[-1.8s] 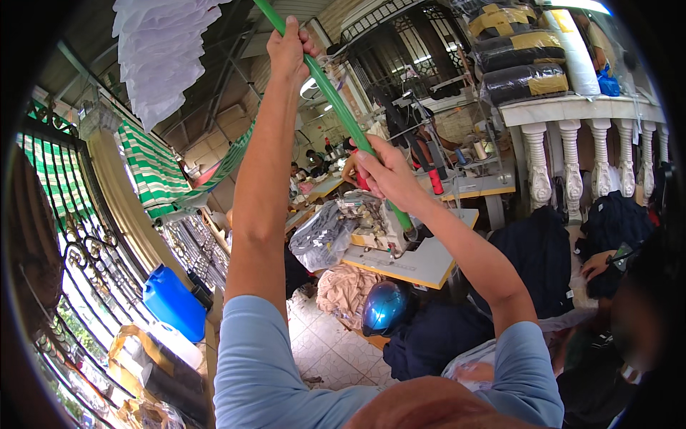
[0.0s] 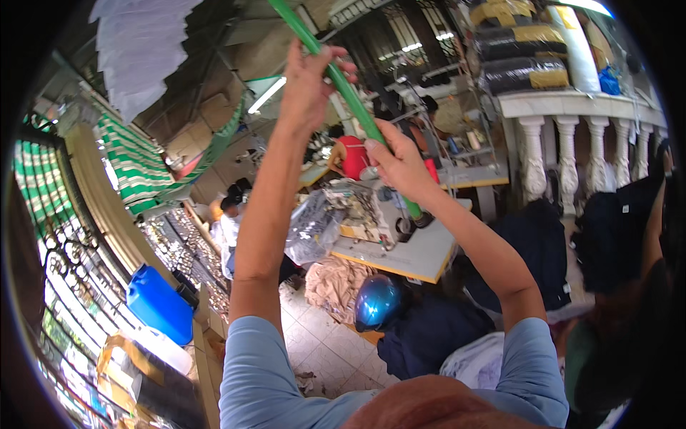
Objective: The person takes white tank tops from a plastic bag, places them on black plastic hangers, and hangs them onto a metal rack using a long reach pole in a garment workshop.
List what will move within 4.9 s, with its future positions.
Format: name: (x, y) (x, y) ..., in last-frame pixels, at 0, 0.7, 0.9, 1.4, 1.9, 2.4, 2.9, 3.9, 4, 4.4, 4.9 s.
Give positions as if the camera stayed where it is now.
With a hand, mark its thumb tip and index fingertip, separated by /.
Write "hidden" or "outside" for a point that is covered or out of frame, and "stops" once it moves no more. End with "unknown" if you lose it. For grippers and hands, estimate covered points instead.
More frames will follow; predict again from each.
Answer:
green-handled reach pole: (339, 80) (574, 273) (602, 326) hidden hidden hidden hidden hidden hidden hidden hidden
white tank top with printed logo: hidden hidden hidden hidden hidden hidden (483, 389) (523, 380) (524, 378) (522, 411) outside
right hand: (370, 148)/(363, 133) (513, 364)/(518, 331) (608, 395)/(625, 349) unknown

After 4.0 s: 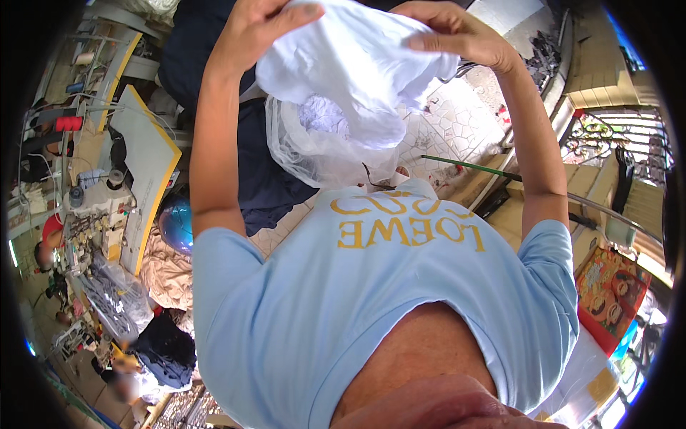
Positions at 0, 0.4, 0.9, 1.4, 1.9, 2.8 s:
white tank top with printed logo: (356, 62) (411, 76) (466, 122) (504, 143) (516, 84) (501, 141)
left hand: (313, 19)/(313, 17) outside (470, 35)/(477, 12) (503, 60)/(503, 24) outside (556, 16)/(544, 19)
right hand: (408, 51)/(389, 33) (496, 73)/(497, 66) (501, 120)/(482, 108) (605, 103)/(615, 119) (521, 134)/(552, 123) (591, 183)/(589, 171)

